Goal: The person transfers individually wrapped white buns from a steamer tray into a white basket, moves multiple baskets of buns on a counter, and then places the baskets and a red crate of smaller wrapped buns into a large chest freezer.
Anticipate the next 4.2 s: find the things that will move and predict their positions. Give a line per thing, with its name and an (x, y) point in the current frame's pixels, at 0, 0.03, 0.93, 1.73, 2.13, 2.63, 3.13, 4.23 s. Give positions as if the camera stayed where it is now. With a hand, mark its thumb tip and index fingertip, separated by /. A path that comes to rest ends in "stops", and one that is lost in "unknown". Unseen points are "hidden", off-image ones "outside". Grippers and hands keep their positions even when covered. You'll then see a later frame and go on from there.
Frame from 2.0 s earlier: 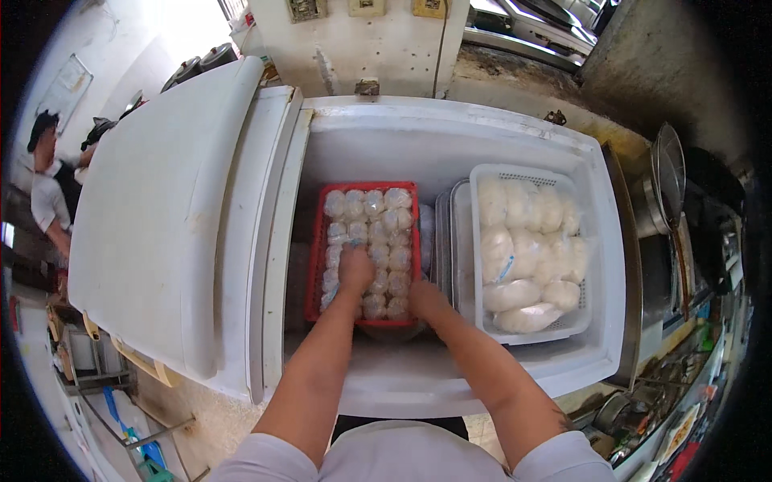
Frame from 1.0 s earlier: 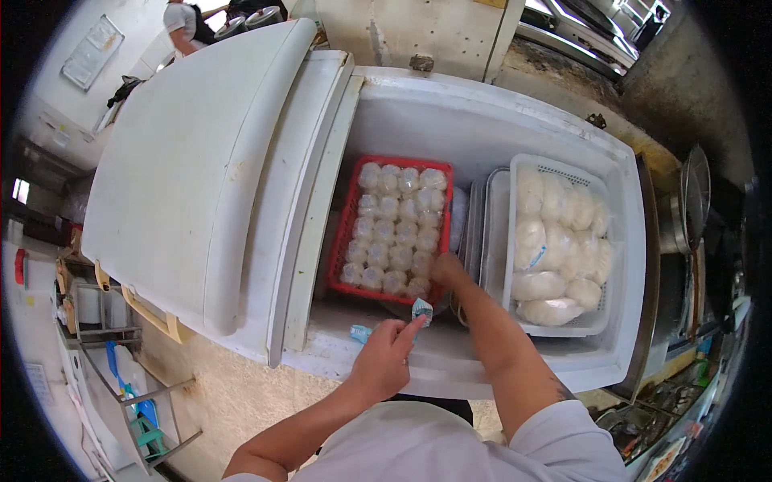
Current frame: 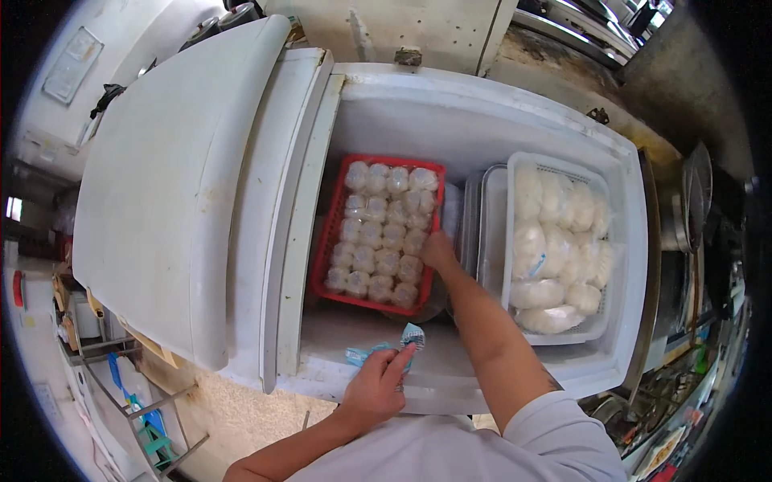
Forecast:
red crate of small wrapped buns: (380, 233) (379, 233) (378, 251) (271, 473) hidden hidden hidden hidden
crumpled blue plastic wrapper: (391, 346) (390, 346) (386, 341) (224, 460) outside outside outside outside
left hand: (396, 385)/(411, 348) (396, 384)/(411, 347) (390, 365)/(386, 328) (219, 461)/(220, 447) outside/(197, 477) outside outside outside
right hand: (424, 244)/(427, 244) (424, 243)/(427, 243) (421, 290)/(426, 263) (247, 474)/(226, 468) outside outside outside outside

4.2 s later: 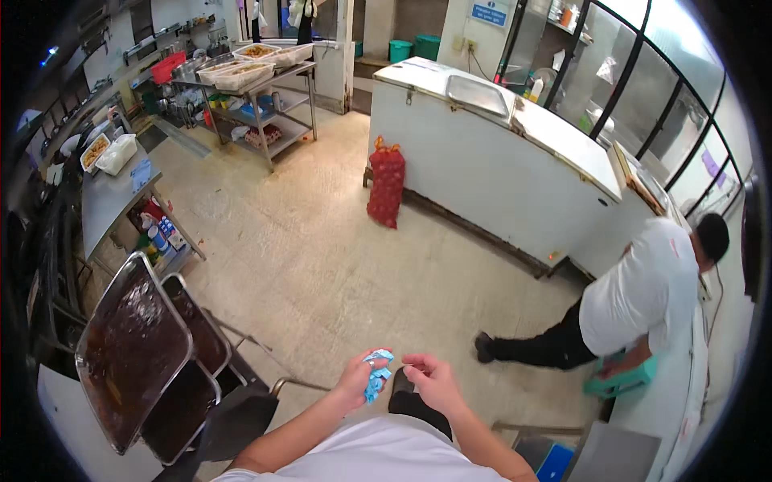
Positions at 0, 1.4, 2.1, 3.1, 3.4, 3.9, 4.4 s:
crumpled blue plastic wrapper: (378, 375) (448, 190) (481, 257) outside outside hidden hidden
metal tray with orange crumbs: (478, 95) (477, 93) (435, 124) outside hidden hidden hidden
left hand: (386, 361)/(391, 352) (437, 180)/(440, 183) (466, 246)/(463, 249) outside outside unknown
right hand: (409, 368)/(407, 359) (478, 113)/(472, 115) (454, 141)/(449, 143) outside outside unknown

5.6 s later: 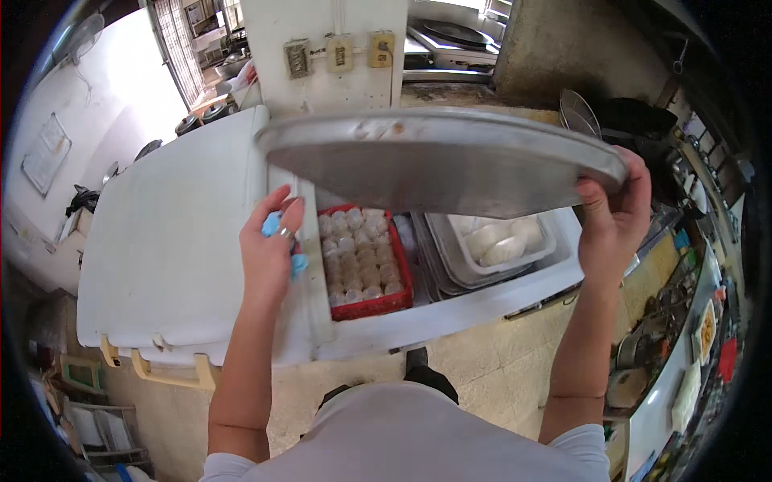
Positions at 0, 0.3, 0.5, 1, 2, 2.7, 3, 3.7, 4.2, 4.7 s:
crumpled blue plastic wrapper: (285, 242) (324, 247) (364, 251) (467, 310) (591, 375) (545, 371) (531, 363) (449, 351) (409, 353) (370, 349)
metal tray with orange crumbs: (440, 163) (511, 170) (546, 189) (630, 312) (646, 378) (632, 347) (628, 314) (559, 228) (459, 187) (424, 200)
left hand: (298, 202)/(289, 191) (301, 201)/(331, 203) (335, 190)/(377, 194) (484, 244)/(503, 248) (604, 370)/(603, 363) (564, 358)/(562, 350) (549, 348)/(550, 338) (470, 325)/(462, 310) (426, 334)/(428, 320) (385, 330)/(388, 320)
right hand: (583, 180)/(611, 155) (605, 165)/(629, 149) (628, 212)/(638, 211) (662, 374)/(694, 361) (635, 443)/(637, 426) (626, 427)/(633, 405) (625, 412)/(632, 385) (635, 287)/(634, 266) (517, 113)/(511, 109) (457, 124)/(458, 116)

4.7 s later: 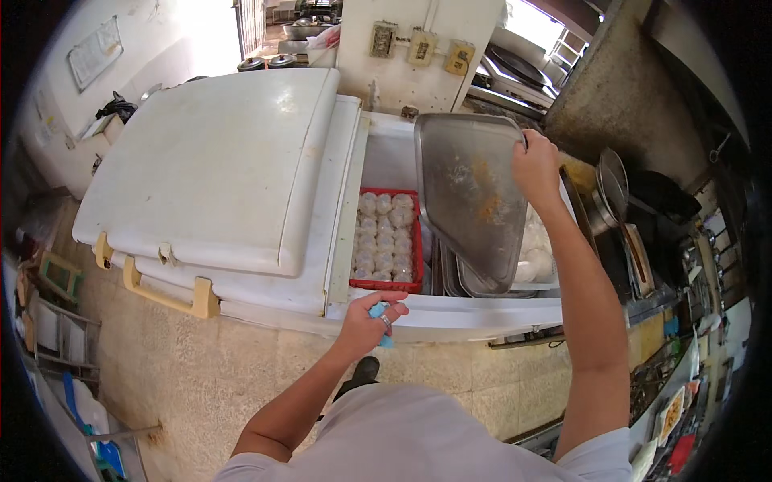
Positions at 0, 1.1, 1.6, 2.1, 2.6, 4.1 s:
crumpled blue plastic wrapper: (381, 322) (393, 265) (373, 272) hidden hidden (465, 188)
metal tray with orange crumbs: (473, 199) (402, 204) (416, 222) (377, 245) (392, 247) (473, 167)
left hand: (402, 307)/(406, 299) (390, 224)/(400, 236) (372, 248)/(359, 245) (333, 279)/(322, 269) (347, 275)/(332, 267) (484, 175)/(470, 177)
right hand: (522, 141)/(523, 136) (417, 212)/(419, 205) (404, 279)/(402, 256) (492, 307)/(493, 288) (496, 307)/(499, 291) (469, 268)/(480, 227)

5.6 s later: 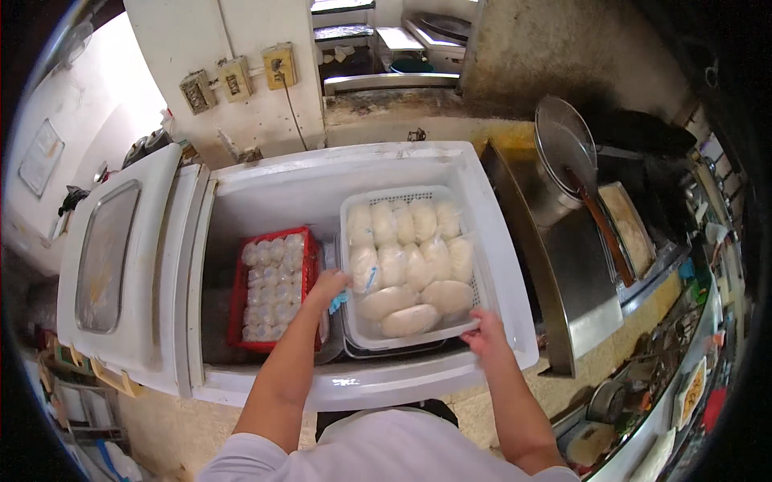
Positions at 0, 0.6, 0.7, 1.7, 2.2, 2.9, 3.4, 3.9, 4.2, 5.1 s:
crumpled blue plastic wrapper: (338, 301) (268, 314) (251, 319) (245, 335) (242, 342) (345, 324) (297, 328) (257, 329) hidden hidden
white basket of large wrapped buns: (410, 266) (353, 284) (335, 288) (100, 281) stops
frosted metal tray: hidden hidden hidden (306, 331) (394, 279) (394, 268) (364, 261) (285, 294) (292, 295) (298, 288)
left hand: (350, 282)/(351, 278) (288, 318)/(289, 304) (271, 323)/(272, 310) (70, 318)/(78, 309) (252, 337)/(250, 326) (369, 300)/(368, 293) (317, 308)/(319, 298) (250, 311)/(244, 315) (252, 309)/(246, 315) (259, 302)/(250, 308)
right hand: (473, 312)/(472, 310) (465, 336)/(465, 312) (455, 341)/(455, 315) (124, 324)/(130, 311) (442, 303)/(451, 300) (439, 287)/(458, 289) (456, 265)/(460, 277) (327, 290)/(340, 297) (321, 315)/(333, 297) (318, 309)/(326, 280)

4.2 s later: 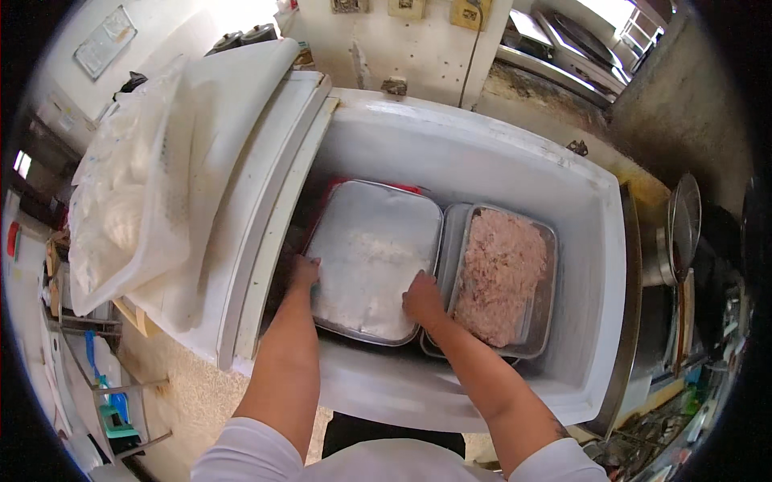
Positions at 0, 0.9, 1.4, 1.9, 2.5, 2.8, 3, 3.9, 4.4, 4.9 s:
crumpled blue plastic wrapper: hidden hidden (337, 321) (77, 352) (102, 213) (91, 194) (78, 200) (557, 187) (489, 287) (468, 313)
metal tray with orange crumbs: (132, 171) (132, 171) (132, 171) (132, 171) (118, 139) (115, 125) (85, 143) (542, 184) (529, 251) (501, 278)
white basket of large wrapped buns: (130, 193) (130, 193) (130, 193) (130, 193) (130, 193) (128, 195) (124, 199) (109, 202) stops
left hand: (315, 259)/(304, 262) (330, 256)/(316, 259) (357, 316)/(344, 302) (64, 324)/(70, 322) (94, 193)/(99, 198) (80, 184)/(80, 186) (66, 189)/(66, 191) (555, 164)/(590, 139) (469, 297)/(487, 288) (477, 325)/(480, 312)
right hand: (403, 293)/(420, 276) (402, 286)/(420, 256) (405, 284)/(417, 252) (229, 210)/(244, 174) (148, 265)/(146, 222) (161, 265)/(167, 219) (165, 268)/(175, 220) unknown

